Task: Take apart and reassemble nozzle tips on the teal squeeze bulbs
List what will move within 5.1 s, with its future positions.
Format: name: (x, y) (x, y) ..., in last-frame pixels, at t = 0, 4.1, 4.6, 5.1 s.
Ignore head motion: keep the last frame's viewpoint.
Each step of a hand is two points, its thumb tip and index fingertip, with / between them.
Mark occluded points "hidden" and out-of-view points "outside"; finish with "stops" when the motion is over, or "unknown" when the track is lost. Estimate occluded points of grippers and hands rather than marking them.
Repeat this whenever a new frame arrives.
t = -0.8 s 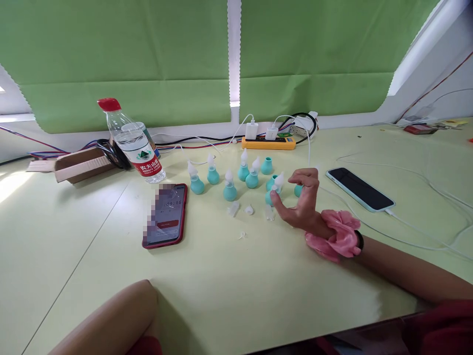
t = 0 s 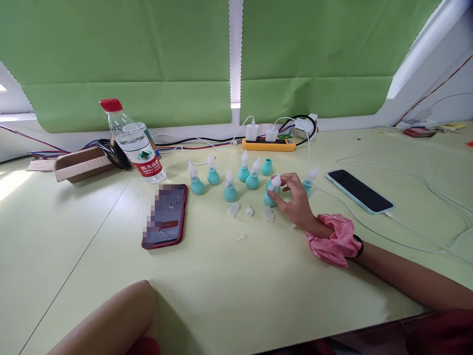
teal squeeze bulb with nozzle: (272, 195) (247, 195) stops
clear plastic nozzle connector: (234, 209) (243, 219) (244, 222) (247, 224)
right hand: (271, 191)/(273, 181) (239, 222)/(240, 224) (248, 223)/(249, 226) (252, 223)/(251, 223)

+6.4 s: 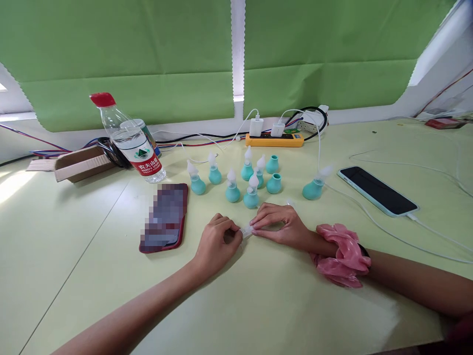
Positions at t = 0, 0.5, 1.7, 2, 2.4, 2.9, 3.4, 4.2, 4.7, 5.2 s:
clear plastic nozzle connector: (247, 231) (247, 234) (246, 235) (246, 234) (249, 232) (249, 232) (250, 232) (251, 231) (251, 234) (229, 218)
left hand: (237, 233)/(240, 239) (239, 235)/(241, 241) (239, 235)/(240, 242) (239, 235)/(240, 242) (241, 233)/(243, 240) (244, 235)/(246, 241) (241, 234)/(243, 242) (240, 233)/(242, 243) (244, 238)/(253, 230) (229, 221)/(233, 216)
right hand: (255, 233)/(253, 233) (254, 234)/(247, 230) (253, 237)/(247, 235) (254, 238)/(247, 236) (253, 238)/(245, 227) (254, 235)/(245, 228) (254, 235)/(248, 226) (255, 236)/(250, 230) (254, 239)/(252, 228) (274, 189)/(276, 166)

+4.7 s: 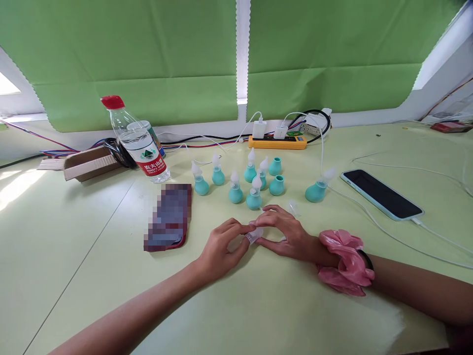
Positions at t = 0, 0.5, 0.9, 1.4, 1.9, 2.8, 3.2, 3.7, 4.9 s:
teal squeeze bulb: (276, 186) (276, 186) (281, 187) (275, 226) (270, 231) (259, 248) (227, 228) (221, 229) (227, 236)
clear plastic nozzle connector: (254, 235) (233, 218) (232, 215) (249, 230) (249, 233) (239, 227) (233, 218) (224, 219) (241, 225)
white nozzle tip: hidden (287, 240) (287, 240) (287, 240) (287, 240) (287, 240) (287, 240) (281, 237) (256, 219)
left hand: (247, 238)/(256, 230) (232, 221)/(236, 216) (233, 222)/(233, 212) (248, 237)/(253, 224) (251, 238)/(255, 229) (246, 227)/(248, 228) (238, 224)/(238, 218) (234, 222)/(232, 217) (244, 234)/(243, 220)
right hand: (257, 239)/(255, 228) (277, 191)/(279, 168) (279, 189)/(284, 185) (265, 223)/(264, 222) (272, 224)/(266, 229) (264, 259)/(253, 235) (282, 219)/(277, 210) (286, 239)/(278, 243) (259, 226)/(251, 217)

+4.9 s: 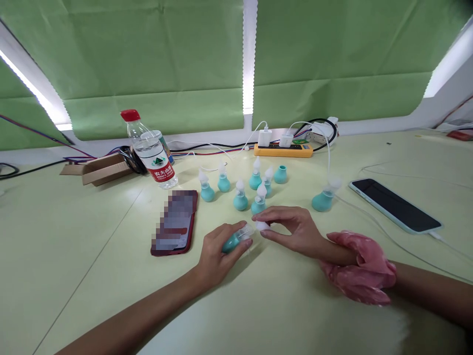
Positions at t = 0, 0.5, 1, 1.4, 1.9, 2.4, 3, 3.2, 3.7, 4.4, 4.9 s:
teal squeeze bulb: (231, 243) (237, 252) (239, 254) (253, 250) (299, 189) stops
clear plastic nozzle connector: (245, 233) (251, 243) (250, 244) (266, 238) (303, 179) stops
clear plastic nozzle connector: (302, 220) (302, 220) (302, 220) (302, 220) (302, 220) (302, 220) (268, 240) (257, 233) stops
white nozzle tip: (261, 227) (261, 237) (258, 238) (274, 227) (306, 170) stops
left hand: (249, 242)/(247, 227) (254, 253)/(256, 234) (254, 254)/(256, 237) (253, 257)/(252, 226) (246, 248)/(251, 250) (245, 241)/(247, 242) (244, 239)/(248, 235) (243, 235)/(246, 233) (247, 239)/(248, 235) (248, 240)/(252, 236) (249, 241)/(257, 235)
right hand: (263, 234)/(256, 225) (267, 243)/(255, 235) (262, 247)/(254, 232) (278, 234)/(270, 216) (307, 169)/(306, 168) (291, 218)/(294, 218) (275, 250)/(257, 240) (259, 239)/(250, 234) (257, 243)/(252, 230) stops

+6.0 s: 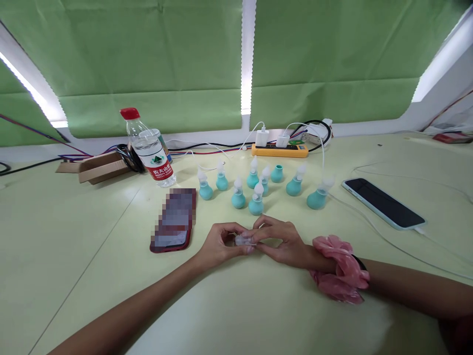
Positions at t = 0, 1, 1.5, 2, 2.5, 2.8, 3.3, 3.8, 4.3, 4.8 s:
teal squeeze bulb: (277, 175) (280, 157) (246, 240) (261, 239) (263, 239) (265, 245) (235, 232) (231, 243) (229, 247) (229, 199)
clear plastic nozzle connector: (245, 240) (235, 232) (230, 223) (244, 230) (243, 232) (246, 239) (244, 230) (242, 235) (241, 237) (241, 192)
white nozzle tip: (267, 218) (267, 218) (267, 218) (267, 218) (267, 218) (267, 218) (266, 216) (251, 228) (247, 230) (248, 184)
left hand: (255, 251)/(252, 241) (242, 234)/(237, 225) (239, 226)/(231, 217) (247, 232)/(243, 227) (251, 237)/(242, 228) (256, 253)/(247, 238) (249, 235)/(250, 227) (250, 240)/(251, 239) (246, 241)/(251, 239) (251, 197)/(251, 188)
right hand: (255, 244)/(249, 246) (265, 143)/(271, 140) (244, 255)/(239, 239) (255, 240)/(255, 241) (257, 247)/(253, 248) (256, 269)/(255, 259) (267, 219)/(273, 223) (256, 235)/(257, 229) (252, 233)/(249, 232) (269, 223)/(267, 207)

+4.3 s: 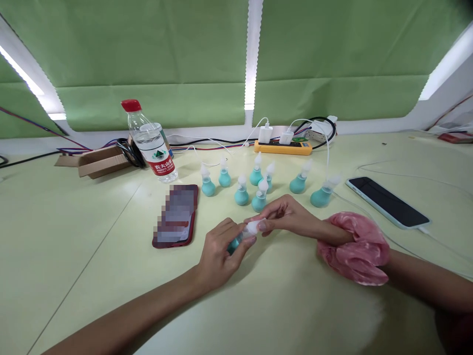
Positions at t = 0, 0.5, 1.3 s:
teal squeeze bulb: (234, 244) (238, 195) (239, 170)
clear plastic nozzle connector: (246, 234) (250, 188) (239, 160)
white nozzle tip: (253, 227) (257, 179) (239, 153)
left hand: (252, 238)/(256, 236) (261, 193)/(259, 184) (246, 152)/(243, 154)
right hand: (258, 230)/(254, 229) (278, 220)/(276, 204) (272, 212)/(271, 195)

